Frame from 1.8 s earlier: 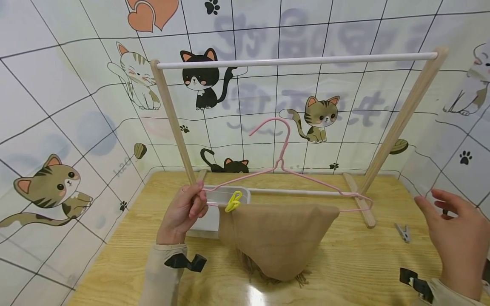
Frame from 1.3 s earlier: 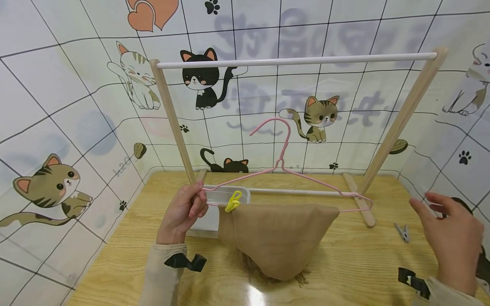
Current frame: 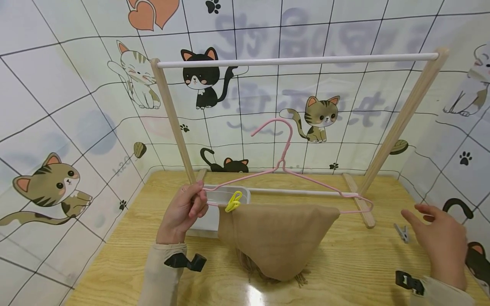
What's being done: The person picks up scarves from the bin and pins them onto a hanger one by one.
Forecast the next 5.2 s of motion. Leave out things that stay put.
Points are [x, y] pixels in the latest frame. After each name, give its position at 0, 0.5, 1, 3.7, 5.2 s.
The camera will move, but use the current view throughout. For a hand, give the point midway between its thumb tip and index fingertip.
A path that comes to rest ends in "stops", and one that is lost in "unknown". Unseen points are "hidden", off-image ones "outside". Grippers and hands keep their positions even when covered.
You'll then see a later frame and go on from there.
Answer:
right hand: [418, 210] [415, 217] [409, 221] [402, 240] [413, 233]

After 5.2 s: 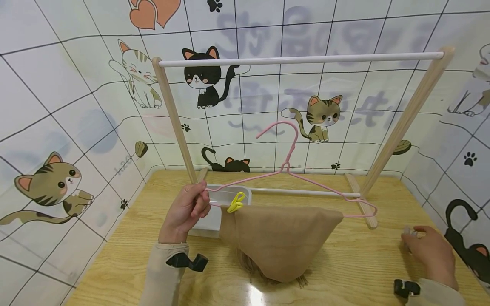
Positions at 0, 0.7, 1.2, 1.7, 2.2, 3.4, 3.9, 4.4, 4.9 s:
gray clothespin: [410, 231] [407, 223] [414, 218] [418, 213] [418, 210] [416, 201] [415, 200] [410, 205] [384, 208]
right hand: [416, 235] [417, 218] [424, 215] [427, 212] [428, 210] [429, 199] [428, 197] [421, 202] [399, 208]

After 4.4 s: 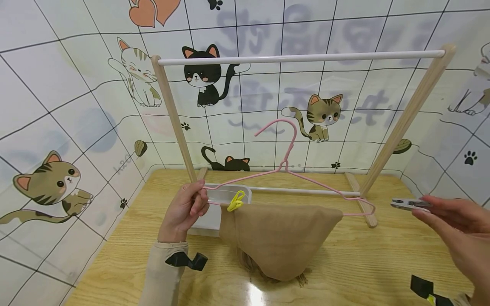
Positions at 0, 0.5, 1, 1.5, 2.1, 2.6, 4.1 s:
gray clothespin: [410, 204] [385, 207] [374, 206] [360, 206] [351, 208] [345, 211] [334, 213]
right hand: [421, 201] [400, 207] [387, 207] [373, 208] [365, 209] [358, 211] [341, 214]

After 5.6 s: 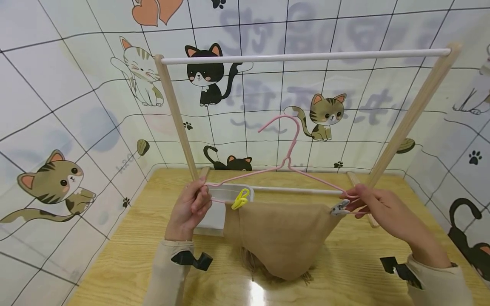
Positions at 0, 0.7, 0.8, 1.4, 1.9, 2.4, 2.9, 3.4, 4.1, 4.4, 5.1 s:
pink wire hanger: [286, 167] [285, 168] [284, 167] [295, 164] [299, 164] [302, 164] [305, 158] [308, 146] [311, 122] [306, 116] [299, 105]
tan fringed scarf: [280, 237] [281, 240] [280, 240] [288, 237] [295, 237] [300, 237] [301, 234] [302, 225] [302, 200] [298, 195] [290, 182]
yellow clothespin: [241, 199] [239, 201] [239, 201] [246, 194] [251, 197] [255, 196] [257, 190] [261, 180] [262, 157] [258, 151] [250, 139]
gray clothespin: [340, 207] [339, 221] [340, 220] [350, 218] [358, 218] [363, 217] [364, 211] [369, 200] [365, 178] [359, 171] [349, 159]
left hand: [207, 187] [207, 187] [208, 187] [204, 175] [188, 158] [174, 138] [176, 126] [189, 130] stops
right hand: [351, 193] [345, 206] [345, 206] [356, 205] [363, 201] [369, 200] [371, 197] [375, 191] [376, 174] [370, 168] [358, 149]

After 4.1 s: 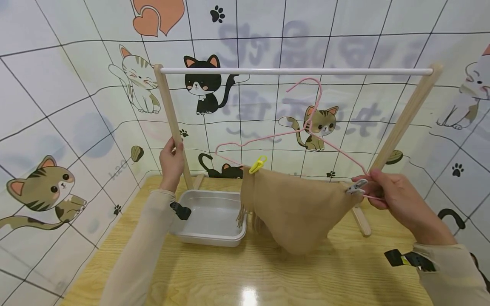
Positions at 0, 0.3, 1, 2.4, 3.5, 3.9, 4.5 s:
pink wire hanger: [305, 132] [300, 126] [294, 115] [293, 103] [294, 113] [296, 112] hidden
tan fringed scarf: [296, 208] [293, 203] [285, 190] [287, 181] [287, 181] [290, 177] hidden
yellow clothespin: [257, 165] [254, 159] [247, 147] [250, 137] [260, 138] [264, 134] hidden
gray clothespin: [357, 187] [351, 180] [342, 168] [340, 153] [332, 161] [330, 160] hidden
right hand: [367, 183] [362, 177] [350, 159] [350, 144] [344, 156] [342, 157] unknown

